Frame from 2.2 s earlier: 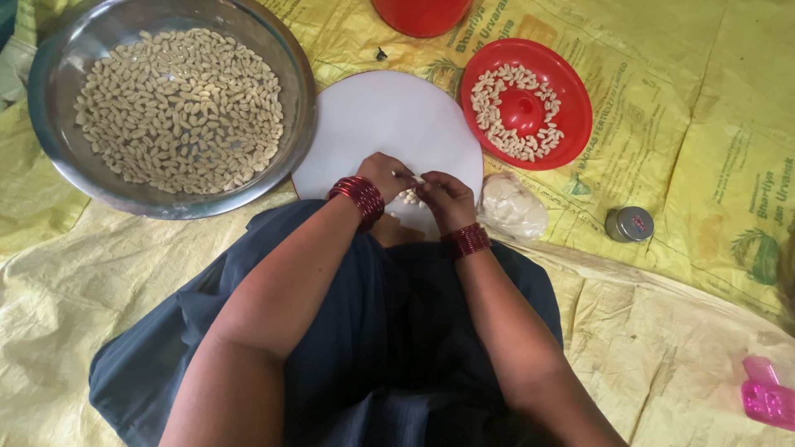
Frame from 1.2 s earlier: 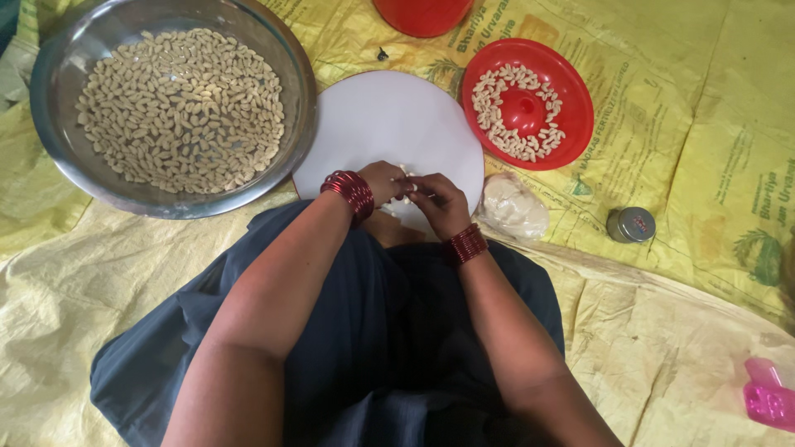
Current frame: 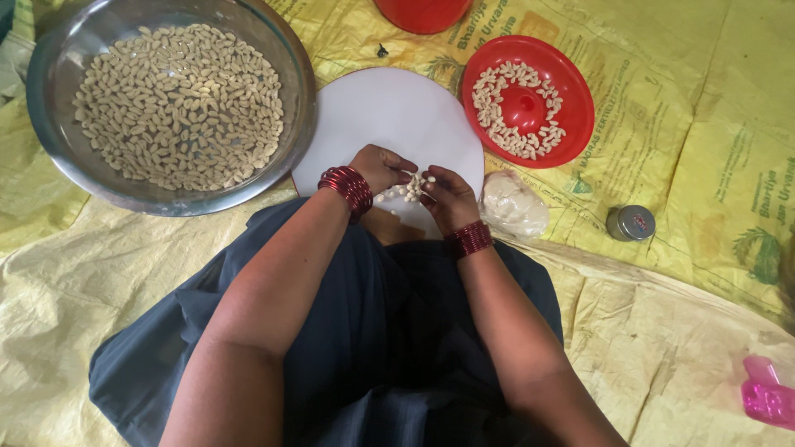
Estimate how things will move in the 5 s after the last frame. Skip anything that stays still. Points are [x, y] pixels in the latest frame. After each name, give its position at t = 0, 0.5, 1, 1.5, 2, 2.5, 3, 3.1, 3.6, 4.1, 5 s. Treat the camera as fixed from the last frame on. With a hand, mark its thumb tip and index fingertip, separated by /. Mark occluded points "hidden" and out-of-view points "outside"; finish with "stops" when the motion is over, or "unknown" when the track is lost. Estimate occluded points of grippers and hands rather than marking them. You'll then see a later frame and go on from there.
left hand: [408, 179]/[413, 170] [403, 160]/[398, 171] [397, 191]/[396, 176] [393, 182]/[393, 176] [407, 184]/[397, 195] [401, 162]/[392, 177] [399, 166]/[397, 164] [403, 170]/[394, 167] [395, 165]/[392, 164] [397, 167]/[394, 170] [401, 170]/[401, 178]
right hand: [429, 186]/[432, 169] [462, 163]/[445, 173] [407, 198]/[418, 190] [417, 190]/[417, 174] [405, 195]/[404, 182] [420, 182]/[413, 184] [416, 162]/[423, 156] [413, 159]/[421, 156] [410, 192]/[404, 182] [408, 176]/[409, 160] [418, 169]/[425, 142]

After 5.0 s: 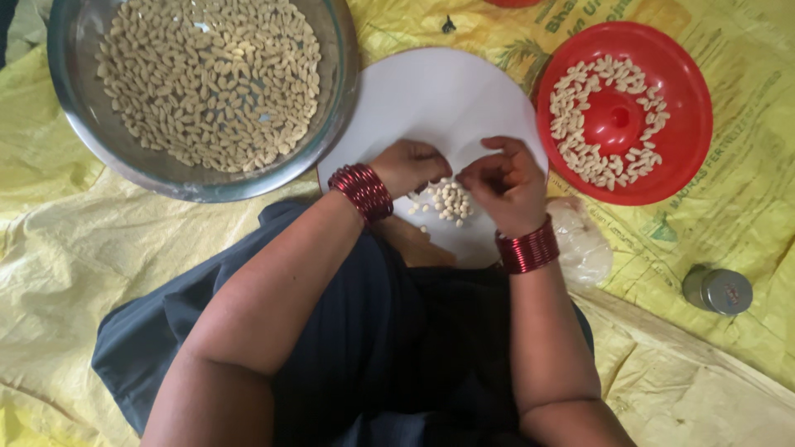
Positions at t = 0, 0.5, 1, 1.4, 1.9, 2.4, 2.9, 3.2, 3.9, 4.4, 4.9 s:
strip of pale dough: hidden hidden hidden hidden hidden hidden [412, 194] [413, 185] [420, 196] [424, 152] hidden
left hand: [448, 168]/[449, 174] [450, 169]/[444, 171] [439, 173]/[428, 181] [426, 182]/[438, 176] [429, 147]/[416, 159] [424, 150]/[436, 177] [433, 130]/[440, 188] [431, 125]/[446, 176] [459, 163]/[465, 179] [459, 164]/[452, 153] [447, 163]/[460, 150]
right hand: [467, 174]/[484, 140] [478, 170]/[483, 161] [460, 182]/[467, 169] [452, 188]/[448, 176] [425, 231]/[416, 229] [451, 190]/[446, 178] [434, 191]/[434, 178] [439, 182]/[439, 176] [459, 169]/[459, 159] [464, 158]/[461, 157] [467, 156]/[460, 157]

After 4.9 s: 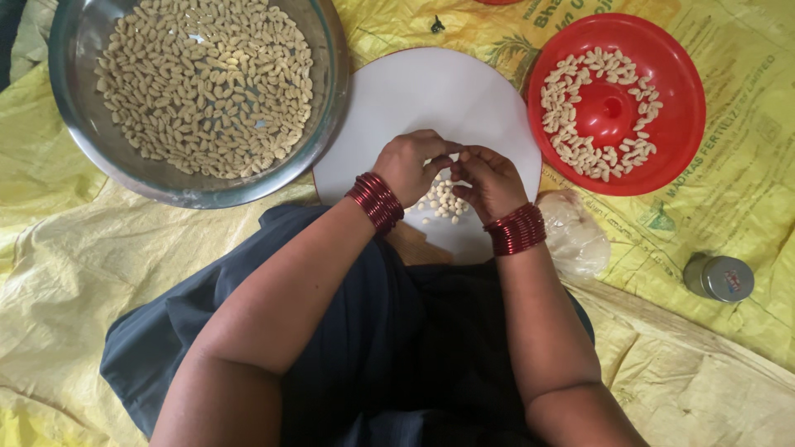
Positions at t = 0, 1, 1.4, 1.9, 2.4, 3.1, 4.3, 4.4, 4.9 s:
strip of pale dough: hidden hidden hidden [403, 185] [409, 169] hidden hidden hidden hidden
left hand: [444, 161]/[457, 148] [450, 154]/[453, 161] [450, 156]/[448, 172] [435, 133]/[430, 149] [406, 107]/[430, 132] [445, 160]/[453, 167] [448, 149]/[453, 137] [448, 148]/[452, 145] [444, 153]/[446, 162]
right hand: [465, 154]/[458, 155] [454, 166]/[463, 158] [452, 173]/[461, 144] [462, 165]/[466, 146] [438, 180]/[445, 171] [458, 154]/[456, 148] [465, 154]/[460, 146] [459, 157]/[457, 151] [447, 165]/[461, 132]

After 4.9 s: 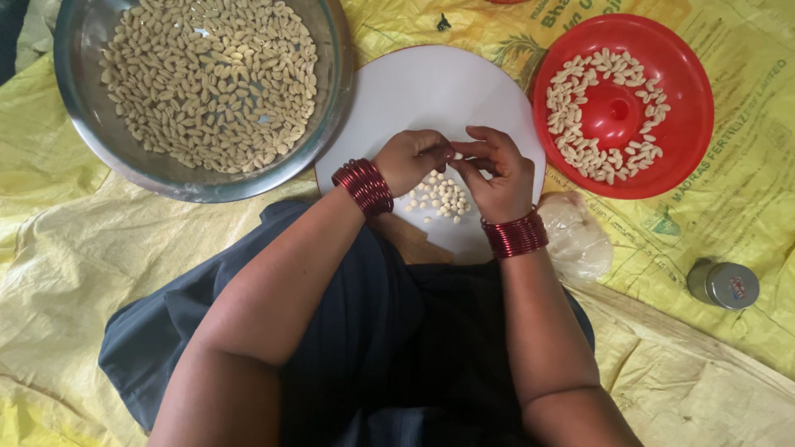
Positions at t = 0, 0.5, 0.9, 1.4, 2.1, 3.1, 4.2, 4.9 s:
left hand: [451, 149]/[453, 158] [447, 130]/[447, 161] [450, 161]/[451, 148] [434, 141]/[439, 143] [440, 178]/[427, 170] [430, 121]/[437, 115] [445, 158]/[448, 155] [461, 155]/[467, 148]
right hand: [455, 160]/[469, 127] [476, 146]/[467, 136] [467, 160]/[476, 148] [470, 147]/[467, 153] [447, 175]/[452, 171] [443, 170]/[437, 162] [456, 160]/[458, 149] [466, 152]/[472, 138]

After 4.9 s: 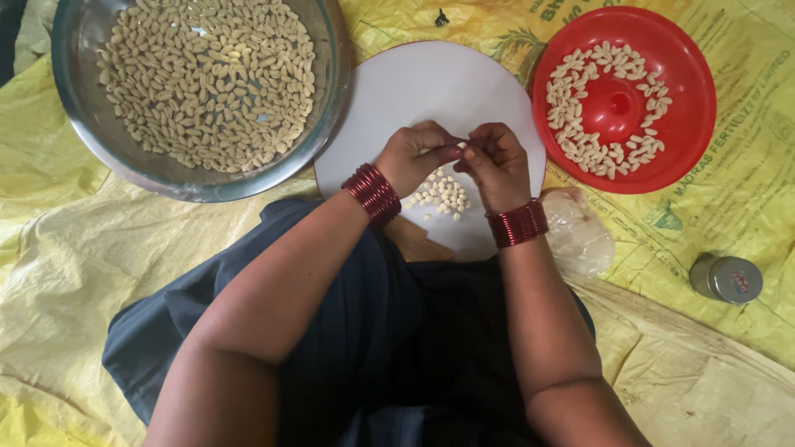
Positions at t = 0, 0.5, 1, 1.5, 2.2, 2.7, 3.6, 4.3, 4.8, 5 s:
strip of pale dough: hidden hidden hidden [407, 183] [415, 185] [418, 173] [426, 147] hidden hidden hidden
left hand: [460, 150]/[466, 143] [452, 144]/[454, 151] [419, 127]/[419, 146] [415, 147]/[424, 154] [427, 122]/[426, 140] [454, 143]/[461, 156] [451, 146]/[454, 136] [449, 152]/[455, 160] [442, 148]/[439, 150] [429, 141]/[423, 160]
right hand: [466, 147]/[472, 133] [454, 151]/[458, 142] [463, 150]/[458, 150] [442, 183]/[448, 170] [432, 180]/[427, 162] [451, 148]/[456, 145] [463, 150]/[462, 139] [462, 158]/[461, 131] [454, 151]/[451, 148] [464, 156]/[457, 157]

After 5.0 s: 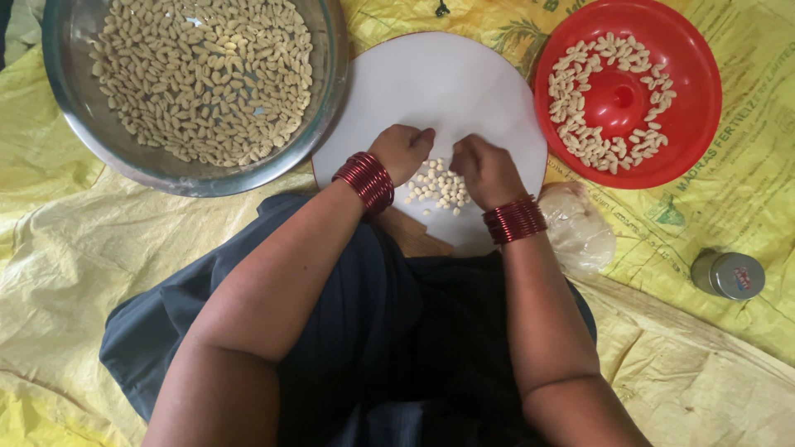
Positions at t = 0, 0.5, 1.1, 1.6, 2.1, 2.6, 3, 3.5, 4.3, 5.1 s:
strip of pale dough: hidden [408, 172] [409, 179] [415, 174] [438, 172] [428, 152] [421, 136] hidden hidden [414, 181]
left hand: [429, 136]/[422, 155] [421, 140]/[432, 149] [436, 148]/[441, 159] [434, 118]/[441, 165] [450, 188]/[466, 170] [448, 138]/[452, 134] [447, 141]/[446, 133] [462, 148]/[466, 141] [444, 154]/[439, 153] [428, 167]/[431, 163]
right hand: [464, 151]/[456, 151] [439, 181]/[442, 175] [444, 170]/[443, 170] [434, 167]/[433, 160] [479, 132]/[480, 126] [459, 143]/[462, 134] [463, 141]/[459, 133] [464, 150]/[469, 139] [452, 157]/[462, 128] [443, 174]/[449, 169]

